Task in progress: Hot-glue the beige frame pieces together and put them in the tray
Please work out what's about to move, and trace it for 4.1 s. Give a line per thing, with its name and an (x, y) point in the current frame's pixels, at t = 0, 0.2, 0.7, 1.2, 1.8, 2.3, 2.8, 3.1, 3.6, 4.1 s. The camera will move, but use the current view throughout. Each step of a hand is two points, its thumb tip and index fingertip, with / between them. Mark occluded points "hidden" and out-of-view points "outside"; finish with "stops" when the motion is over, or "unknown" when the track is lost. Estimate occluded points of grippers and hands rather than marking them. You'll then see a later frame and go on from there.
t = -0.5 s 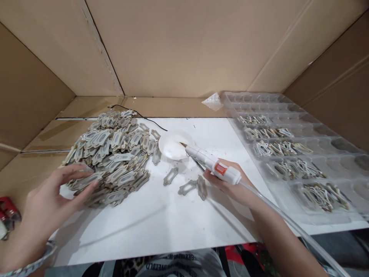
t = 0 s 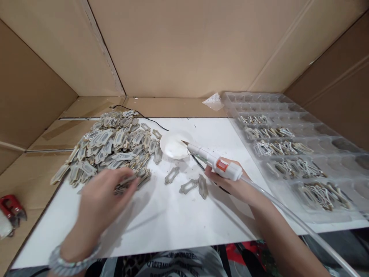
white hot glue gun: (213, 162) (214, 161) (222, 165) (213, 186) (210, 183) (210, 183) (210, 182) (211, 167) (234, 151) (235, 147)
beige frame piece: (172, 175) (171, 175) (161, 153) (162, 149) (161, 152) (162, 153) (161, 152) (167, 153) (198, 176) (213, 188)
left hand: (132, 176)/(130, 174) (166, 182)/(166, 175) (158, 159)/(163, 159) (157, 155)/(163, 157) (160, 159)/(164, 160) (160, 160)/(164, 160) (159, 158)/(163, 160) (162, 161)/(168, 157) (197, 184)/(186, 168) (202, 173)/(211, 183)
right hand: (205, 170)/(215, 176) (206, 170)/(215, 175) (206, 172)/(221, 180) (204, 182)/(203, 189) (204, 184)/(205, 191) (204, 183)/(206, 191) (204, 183)/(207, 191) (203, 175)/(214, 182) (208, 176)/(214, 168) (225, 185)/(221, 171)

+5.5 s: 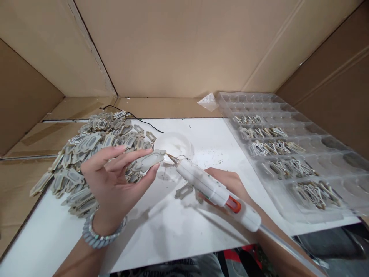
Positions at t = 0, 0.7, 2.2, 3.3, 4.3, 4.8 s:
white hot glue gun: (216, 191) (219, 199) (215, 197) (215, 195) (217, 158) (221, 151)
beige frame piece: (149, 161) (153, 162) (151, 164) (153, 165) (149, 167) (157, 194)
left hand: (151, 164)/(125, 147) (159, 170)/(125, 144) (159, 171)/(124, 151) (159, 174)/(124, 155) (159, 173)/(122, 147) (165, 196)/(133, 171)
right hand: (198, 194)/(201, 200) (201, 197)/(199, 200) (200, 195)/(202, 202) (201, 190)/(205, 204) (206, 188)/(206, 186) (207, 179)/(207, 170)

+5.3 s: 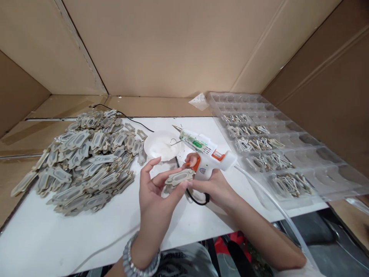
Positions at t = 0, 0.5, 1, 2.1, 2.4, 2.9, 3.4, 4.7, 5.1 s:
white hot glue gun: (208, 151) (215, 149) (216, 145) (218, 147) (217, 148) (219, 149) (219, 146) (251, 136) (254, 136)
beige frame piece: (180, 178) (180, 176) (184, 169) (184, 172) (182, 175) (184, 174) (184, 172) hidden hidden
left hand: (187, 179)/(158, 161) (172, 178)/(150, 156) (113, 161)/(116, 165) (164, 162)/(166, 163) (175, 165)/(165, 186) (62, 121)/(72, 142) (123, 140)/(122, 162) (83, 129)/(75, 125) (169, 192)/(169, 181)
right hand: (185, 184)/(192, 167) (190, 179)/(198, 165) (192, 170)/(199, 161) (192, 172)/(199, 163) (192, 174)/(199, 165) (193, 174)/(201, 164) (193, 172)/(202, 163) (222, 145)/(225, 146) (225, 143)/(227, 148)

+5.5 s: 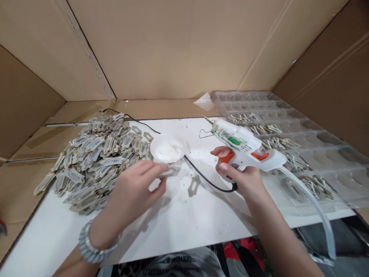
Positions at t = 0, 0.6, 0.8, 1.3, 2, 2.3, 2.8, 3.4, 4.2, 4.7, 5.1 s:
white hot glue gun: (244, 146) (209, 197) (205, 195) (202, 194) (201, 192) (202, 191) (201, 174) (222, 156) (221, 158) (230, 170) (213, 187)
beige frame piece: (163, 173) (150, 151) (148, 150) (149, 151) (149, 153) (149, 154) (150, 154) (192, 176) (195, 198) (142, 151) (144, 153)
left hand: (162, 176)/(170, 172) (149, 163)/(155, 163) (147, 163)/(154, 163) (148, 165)/(155, 166) (149, 164)/(154, 163) (150, 165)/(155, 163) (149, 164)/(156, 164) (191, 185)/(178, 168) (188, 196)/(200, 184) (148, 162)/(140, 141) (153, 164)/(144, 147)
right hand: (217, 163)/(221, 158) (199, 181)/(191, 187) (199, 180)/(187, 186) (197, 180)/(191, 188) (198, 180)/(194, 190) (198, 182)/(196, 191) (195, 179)/(205, 188) (199, 177)/(208, 169) (212, 187)/(207, 175) (203, 184)/(205, 183) (191, 194)/(201, 197)

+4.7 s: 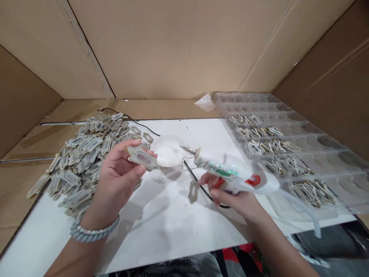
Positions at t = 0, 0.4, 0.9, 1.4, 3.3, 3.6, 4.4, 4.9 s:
white hot glue gun: (233, 175) (215, 192) (213, 191) (213, 190) hidden (220, 176) (240, 167) (241, 166)
beige frame piece: (144, 158) (148, 161) (150, 164) (151, 165) (147, 166) (113, 168) hidden hidden
left hand: (148, 167)/(140, 144) (153, 169)/(144, 151) (158, 174)/(149, 156) (157, 173)/(149, 157) (153, 173)/(145, 158) (121, 169)/(108, 161) (187, 202)/(185, 188) (180, 192)/(189, 188)
right hand: (205, 190)/(207, 188) (192, 199)/(202, 203) stops

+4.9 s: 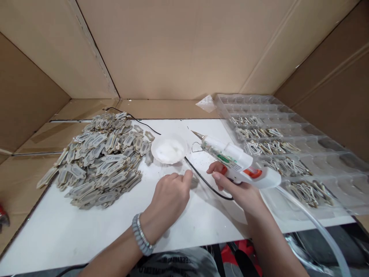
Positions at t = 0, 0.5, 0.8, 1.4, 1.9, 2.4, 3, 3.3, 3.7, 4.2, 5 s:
white hot glue gun: (236, 163) (221, 182) (214, 188) (212, 190) (213, 190) (212, 190) (213, 186) (224, 170) (234, 163) (236, 173) (237, 182)
beige frame piece: (193, 182) (150, 150) (150, 150) (150, 151) (150, 153) (151, 154) (150, 151) (158, 154) (192, 169) (193, 186) (147, 148)
left hand: (178, 188)/(187, 185) (150, 161)/(137, 159) (152, 167)/(137, 179) (151, 166)/(134, 193) (153, 169)/(137, 193) (151, 169)/(135, 195) (151, 167)/(143, 193) (160, 173)/(135, 172) (192, 186)/(166, 178) (185, 175)/(186, 194) (149, 163)/(144, 141)
right hand: (207, 171)/(211, 178) (198, 183)/(207, 192) (197, 186)/(207, 196) (196, 188)/(204, 195) (196, 188)/(205, 195) (195, 188)/(205, 196) (195, 185)/(206, 196) (197, 179)/(199, 177) (205, 180)/(210, 177) (206, 200)/(204, 194) (199, 190)/(206, 192)

